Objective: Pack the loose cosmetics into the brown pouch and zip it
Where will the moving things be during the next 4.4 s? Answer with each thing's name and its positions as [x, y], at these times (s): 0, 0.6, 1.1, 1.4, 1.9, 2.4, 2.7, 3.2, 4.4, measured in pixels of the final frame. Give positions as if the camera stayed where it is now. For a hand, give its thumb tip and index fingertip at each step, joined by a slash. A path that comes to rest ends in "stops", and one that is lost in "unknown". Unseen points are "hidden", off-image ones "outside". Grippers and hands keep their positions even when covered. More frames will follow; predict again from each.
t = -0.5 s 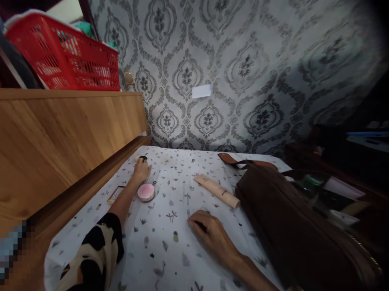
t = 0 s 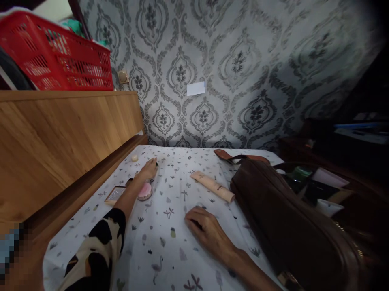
green jar with dark lid: [156, 164] [166, 170] [171, 177] [174, 181] [188, 187] [205, 199] [210, 209] [224, 212] hidden
left hand: [159, 165]/[157, 160] [168, 173]/[165, 165] [177, 178]/[177, 170] [182, 182]/[182, 172] [188, 195]/[188, 176] [196, 202]/[201, 183] [195, 203]/[202, 186] [203, 198]/[204, 195] [278, 223]/[281, 210]

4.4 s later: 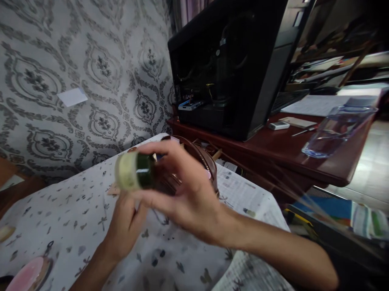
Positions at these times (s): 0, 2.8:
left hand: [149, 197]/[151, 184] [161, 209]/[165, 182]
right hand: [128, 194]/[133, 156] [178, 179]/[182, 168]

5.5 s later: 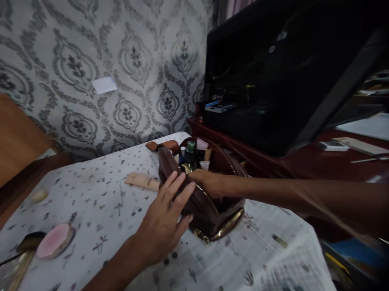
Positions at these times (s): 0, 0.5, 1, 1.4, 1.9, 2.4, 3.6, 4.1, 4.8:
amber jar with black lid: [31, 242] [31, 242] [31, 242] [31, 242] hidden hidden [102, 216] [106, 233] [125, 235]
left hand: [187, 210]/[194, 184] [122, 200]/[119, 181] [86, 211]/[79, 201] [69, 211]/[68, 201] [51, 218]/[43, 221] [69, 206]/[71, 200] [99, 214]/[110, 204] [103, 221]/[119, 203] [101, 214]/[127, 196]

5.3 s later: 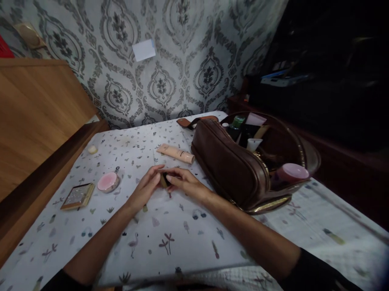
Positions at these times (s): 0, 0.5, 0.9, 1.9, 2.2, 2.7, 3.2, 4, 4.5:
amber jar with black lid: [165, 179] [175, 180] [185, 183] [183, 173] [188, 174] [178, 165] [173, 165] [169, 161] [234, 146]
left hand: [159, 172]/[165, 166] [181, 184]/[177, 168] [193, 182]/[191, 177] [186, 173]/[183, 168] [191, 176]/[186, 165] [180, 164]/[176, 164] [167, 156]/[167, 162] [165, 158]/[164, 155] [197, 140]/[196, 135]
right hand: [163, 178]/[161, 174] [171, 161]/[166, 178] [177, 158]/[163, 173] [183, 156]/[173, 169] [184, 155]/[176, 164] [179, 159]/[176, 167] [174, 166]/[172, 157] [174, 163]/[171, 157] [221, 160]/[217, 139]

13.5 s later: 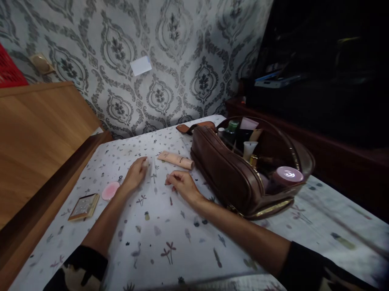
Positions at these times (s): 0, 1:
left hand: [146, 166]/[148, 158] [171, 184]/[164, 167]

